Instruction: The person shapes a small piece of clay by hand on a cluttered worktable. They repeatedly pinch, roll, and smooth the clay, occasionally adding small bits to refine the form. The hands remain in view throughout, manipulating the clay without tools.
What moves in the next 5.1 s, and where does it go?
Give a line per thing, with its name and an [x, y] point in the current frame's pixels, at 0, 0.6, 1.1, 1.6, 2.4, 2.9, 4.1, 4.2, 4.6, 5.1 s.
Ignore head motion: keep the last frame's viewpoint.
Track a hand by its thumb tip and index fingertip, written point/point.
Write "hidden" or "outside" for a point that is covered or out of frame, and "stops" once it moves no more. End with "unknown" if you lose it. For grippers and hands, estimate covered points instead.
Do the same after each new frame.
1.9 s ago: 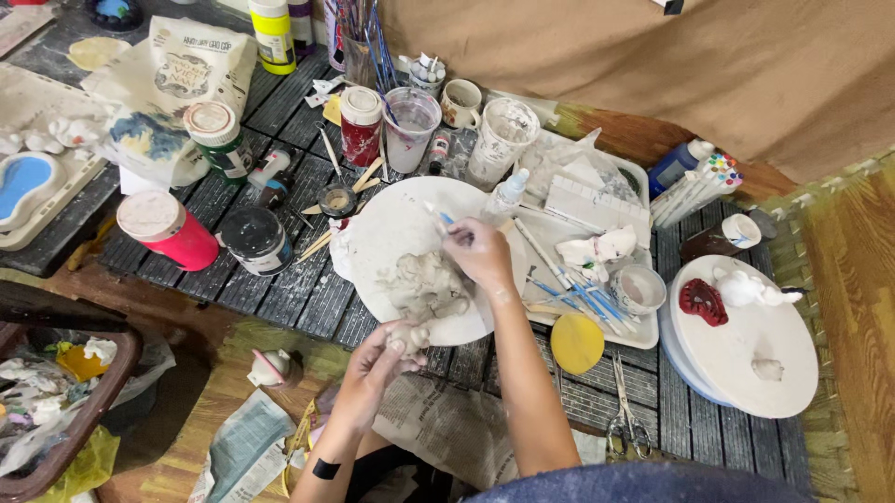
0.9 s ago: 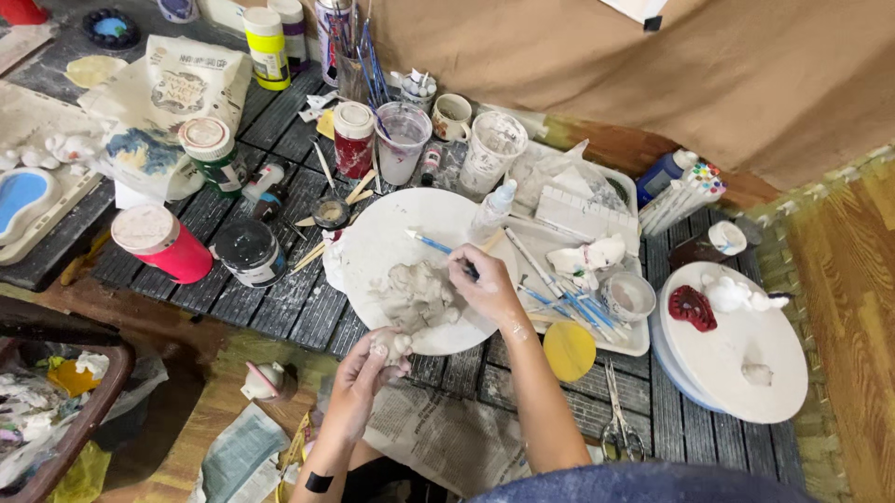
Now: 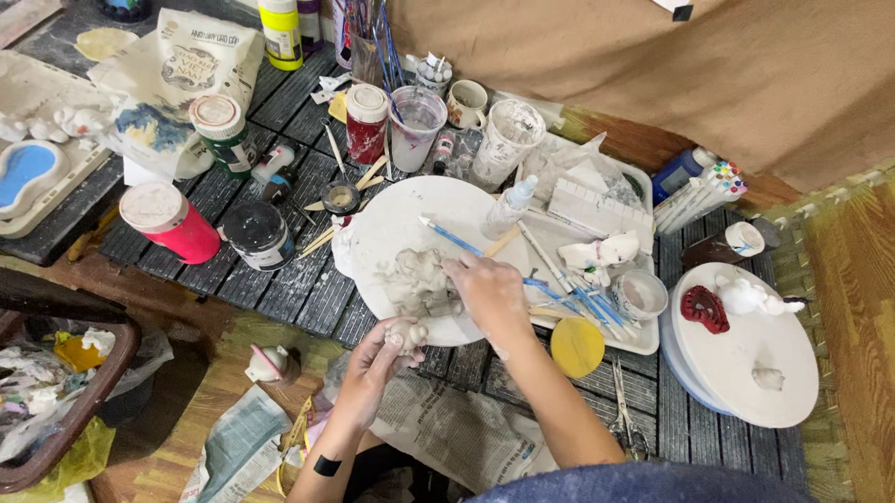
small grey clay figurine: [407, 335] [407, 331] [429, 348] [442, 358] [443, 362] [447, 365] [449, 380] [453, 379] [456, 381] [451, 371]
black-handled needle tool: [479, 297] [479, 339] [479, 377] [467, 380] [469, 381] [470, 382] hidden hidden hidden [489, 393]
left hand: [396, 336]/[414, 322] [396, 332]/[414, 317] [423, 350]/[435, 334] [436, 361]/[448, 342] [443, 370]/[451, 349] [444, 370]/[454, 353] [441, 369]/[460, 378] [444, 374]/[459, 380] [450, 388]/[462, 371] [452, 381]/[458, 359]
right hand: [459, 278]/[449, 262] [492, 334]/[485, 305] [483, 370]/[472, 349] [470, 378]/[469, 349] [473, 379]/[471, 354] [471, 380]/[474, 356] [467, 391]/[469, 369] [469, 389]/[471, 367] [484, 396]/[478, 369] [482, 392]/[483, 387]

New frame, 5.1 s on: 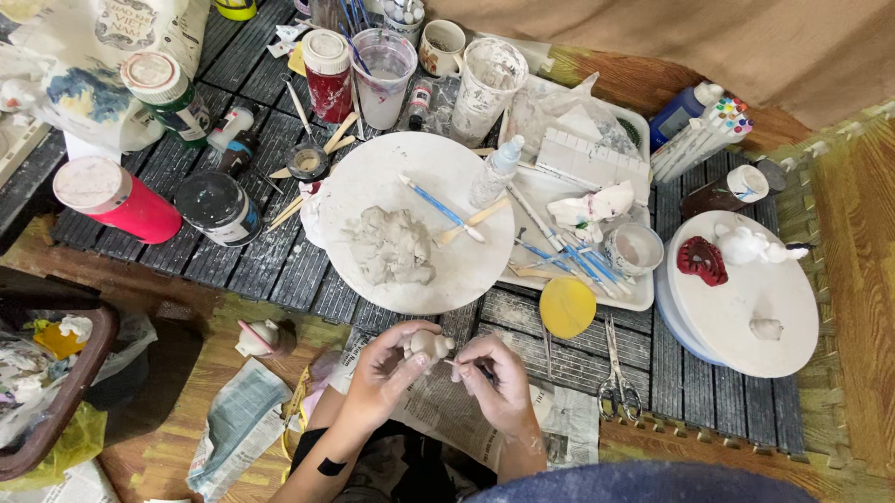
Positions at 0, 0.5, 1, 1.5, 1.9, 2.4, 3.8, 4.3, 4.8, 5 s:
left hand: [428, 358]/[435, 333] [437, 369]/[433, 328] [441, 375]/[437, 330] [443, 375]/[431, 334] [444, 373]/[432, 332] [444, 372]/[432, 331] [423, 340]/[441, 327] [417, 330]/[447, 338] [411, 325]/[444, 345] [404, 321]/[437, 345]

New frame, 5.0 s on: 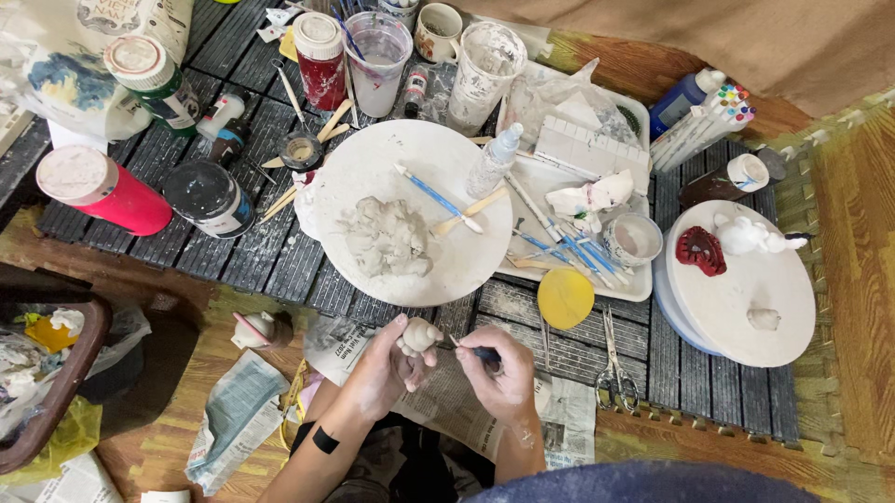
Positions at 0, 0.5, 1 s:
small grey clay figurine: [420, 335] [428, 327] [364, 295]
black-handled needle tool: [480, 352] [490, 330] [426, 255]
left hand: [400, 314]/[434, 339] [433, 348]/[429, 309] [373, 317]/[358, 281]
right hand: [459, 348]/[467, 341] [476, 326]/[472, 311] [400, 248]/[399, 237]

